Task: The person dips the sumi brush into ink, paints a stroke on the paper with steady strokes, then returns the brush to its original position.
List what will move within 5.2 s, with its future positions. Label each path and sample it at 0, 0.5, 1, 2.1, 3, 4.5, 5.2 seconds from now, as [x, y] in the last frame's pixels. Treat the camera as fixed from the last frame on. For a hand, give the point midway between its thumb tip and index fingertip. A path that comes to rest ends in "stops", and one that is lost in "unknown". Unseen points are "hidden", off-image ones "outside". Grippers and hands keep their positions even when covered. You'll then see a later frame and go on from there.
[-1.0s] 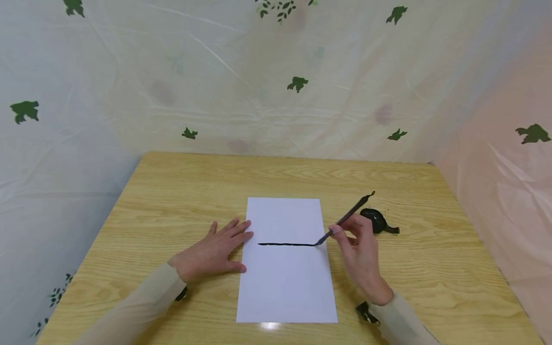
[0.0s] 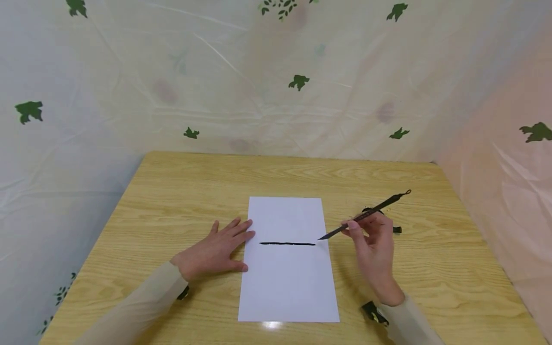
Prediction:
dark sumi brush: [364, 215] [391, 208] [416, 203] [407, 241] [388, 251] [386, 254] [390, 255]
right hand: [358, 218] [382, 210] [403, 205] [404, 235] [395, 254] [392, 257] [394, 259]

